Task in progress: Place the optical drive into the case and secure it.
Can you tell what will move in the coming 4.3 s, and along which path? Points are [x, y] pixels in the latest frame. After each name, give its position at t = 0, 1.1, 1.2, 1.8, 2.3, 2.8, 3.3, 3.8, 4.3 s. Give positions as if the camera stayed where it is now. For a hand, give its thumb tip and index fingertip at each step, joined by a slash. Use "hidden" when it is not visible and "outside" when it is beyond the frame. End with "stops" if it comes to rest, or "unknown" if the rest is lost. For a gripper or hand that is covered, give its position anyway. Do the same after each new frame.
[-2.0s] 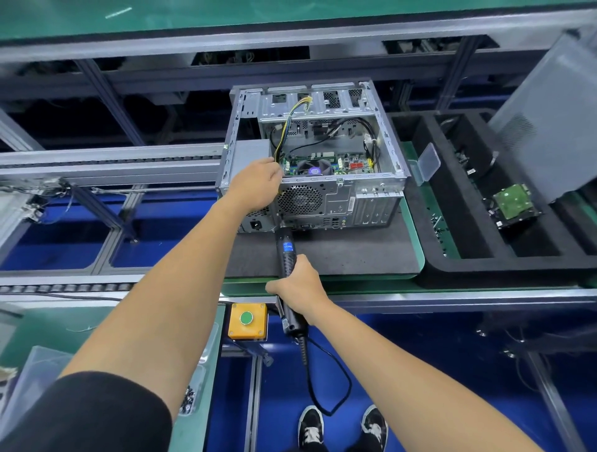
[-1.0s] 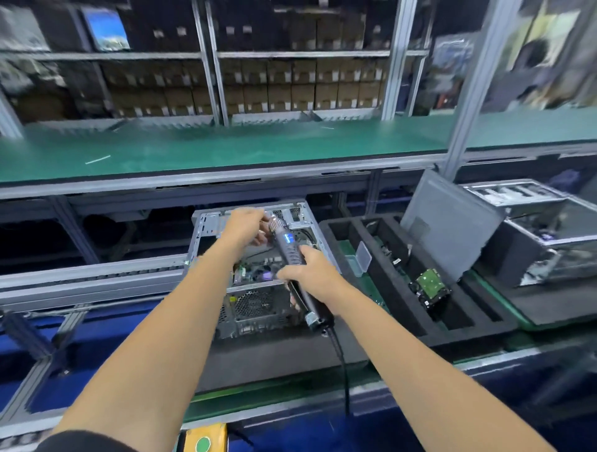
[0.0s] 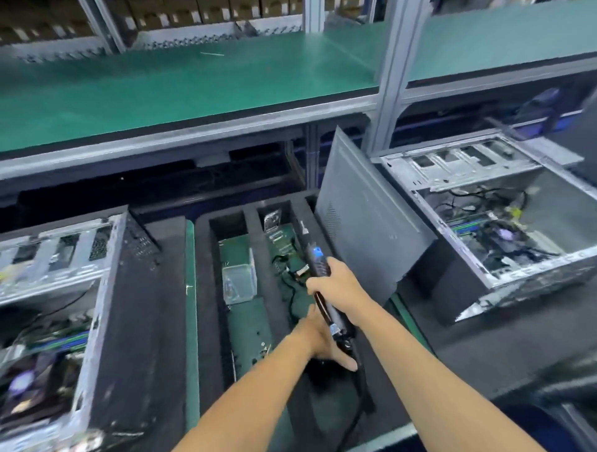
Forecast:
black corded electric screwdriver: [326, 291] [120, 261] [82, 272] [55, 292] [43, 315] [61, 291] [68, 287] [74, 292] [78, 290]
hard drive with green circuit board: hidden [30, 256] outside [33, 313] outside outside [2, 298] [8, 363] [57, 336]
left hand: [356, 366]/[335, 303] outside/[29, 213] outside outside/[13, 264] outside outside outside outside/[12, 357] [48, 330]/[60, 321]
right hand: [309, 288]/[321, 278] [68, 263]/[102, 243] [19, 284]/[77, 244] [13, 309]/[39, 292] [8, 338]/[23, 312] [8, 285]/[44, 274] [42, 294]/[54, 283] [49, 298]/[66, 285] [52, 293]/[68, 283]

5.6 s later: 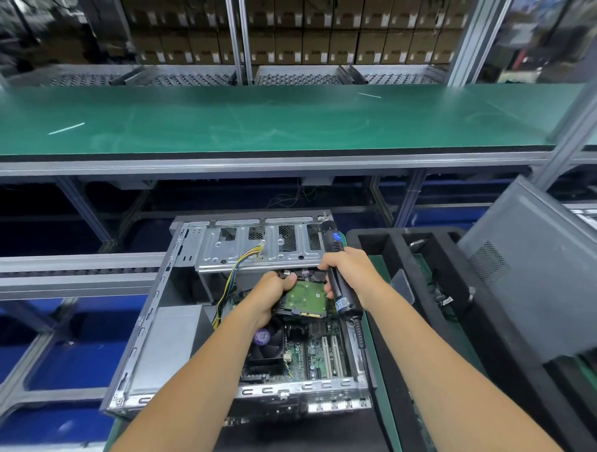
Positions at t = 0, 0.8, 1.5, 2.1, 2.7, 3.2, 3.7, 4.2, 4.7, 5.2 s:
black corded electric screwdriver: [339, 270] [338, 270] [339, 270] [454, 306] [486, 329] [477, 325] [462, 246] [365, 195] [333, 152] [338, 163]
hard drive with green circuit board: [304, 295] [304, 272] stops
left hand: [296, 276]/[294, 278] [301, 285]/[296, 278] [295, 275]/[299, 287] [423, 283]/[425, 296] [420, 353]/[415, 352] [420, 340]/[418, 342] [386, 216]/[395, 216] [296, 194]/[298, 197] [288, 205]/[292, 208] [287, 222]/[294, 216]
right hand: [321, 268]/[328, 263] [320, 268]/[327, 263] [319, 267]/[326, 264] [428, 307]/[426, 293] [469, 333]/[476, 323] [461, 328]/[466, 319] [453, 222]/[431, 221] [353, 211]/[341, 208] [319, 126]/[320, 142] [317, 139]/[332, 147]

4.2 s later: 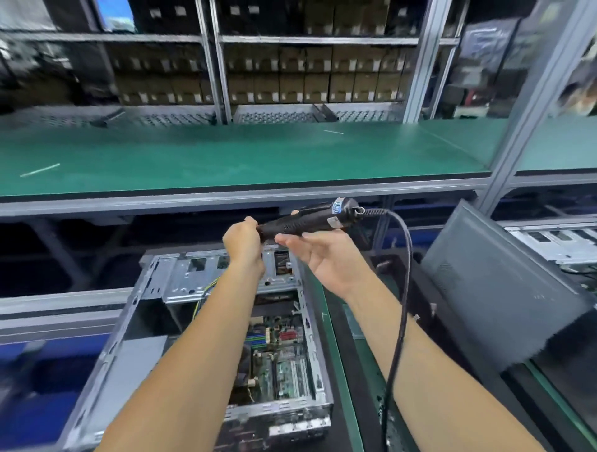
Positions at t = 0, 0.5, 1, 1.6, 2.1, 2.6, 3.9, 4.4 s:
black corded electric screwdriver: [308, 222] [283, 185] [292, 194] [280, 188] [277, 195] [277, 195] [247, 204] [239, 207]
small screw: hidden hidden [256, 253] [250, 255] [250, 255] [248, 258] [233, 260] [234, 260]
left hand: [254, 223]/[255, 226] [248, 233]/[252, 236] [250, 250]/[256, 243] [247, 258]/[254, 252] [258, 260]/[258, 252] [254, 320]/[246, 330] [266, 295]/[261, 287] [264, 293]/[258, 286]
right hand: [299, 236]/[286, 235] [269, 164]/[272, 177] [271, 174]/[286, 181] [259, 167]/[273, 176] [256, 175]/[269, 182] [256, 176]/[270, 184] [228, 195]/[238, 200] [221, 202]/[231, 205]

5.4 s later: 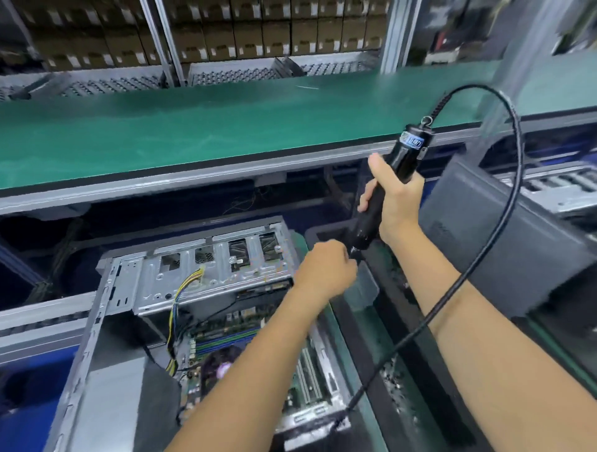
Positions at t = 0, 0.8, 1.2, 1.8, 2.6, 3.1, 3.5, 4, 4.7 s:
black corded electric screwdriver: [389, 190] [430, 270] [429, 264] [398, 141] [262, 146] [284, 151] [276, 166] [278, 177] [277, 177]
small screw: hidden hidden hidden [344, 219] [252, 233] [269, 230] [264, 240] [267, 245] [266, 245]
left hand: [349, 259]/[341, 269] [390, 339]/[389, 342] [383, 339]/[382, 339] [338, 218]/[348, 221] [249, 234]/[250, 230] [264, 235]/[267, 231] [297, 316]/[297, 319] [275, 288]/[278, 281] [274, 288]/[272, 282]
right hand: [366, 156]/[376, 176] [413, 251]/[417, 273] [412, 246]/[417, 266] [372, 113]/[382, 133] [228, 114]/[249, 135] [253, 121]/[273, 139] [247, 144]/[262, 156] [251, 157]/[263, 170] [249, 160]/[262, 172]

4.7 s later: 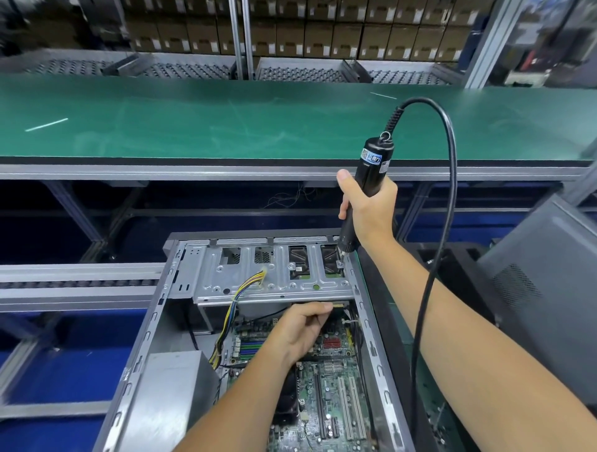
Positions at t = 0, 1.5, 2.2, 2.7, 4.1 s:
black corded electric screwdriver: [365, 194] [495, 224] [526, 348] [513, 348] [579, 224]
left hand: [332, 307]/[332, 300] [447, 293]/[431, 311] [443, 408]/[437, 398] [441, 411]/[439, 404] [446, 269]/[463, 265]
right hand: [340, 171]/[349, 186] [474, 189]/[480, 206] [507, 315]/[507, 344] [489, 320]/[502, 343] [553, 191]/[562, 211]

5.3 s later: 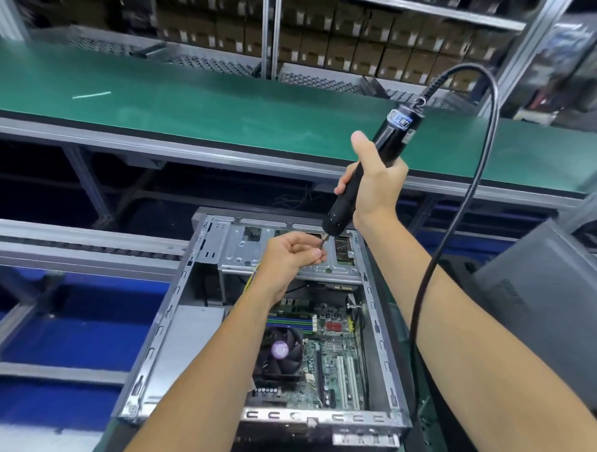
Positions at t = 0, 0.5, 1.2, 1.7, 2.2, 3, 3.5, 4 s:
black corded electric screwdriver: [371, 171] [347, 193] [333, 200] [348, 195] [535, 268] [507, 354] [515, 347] [531, 324]
small screw: [321, 245] [316, 258] [308, 265] hidden hidden hidden hidden hidden
left hand: [319, 253]/[320, 243] [316, 294]/[314, 301] [315, 277]/[315, 274] [321, 287]/[310, 306] [474, 349]/[463, 354] [435, 413]/[429, 408] [433, 423]/[434, 416] [453, 386]/[458, 393]
right hand: [349, 136]/[358, 156] [322, 168]/[333, 185] [310, 179]/[320, 194] [324, 172]/[328, 190] [512, 235]/[518, 256] [487, 326]/[498, 350] [495, 316]/[504, 342] [509, 292]/[521, 313]

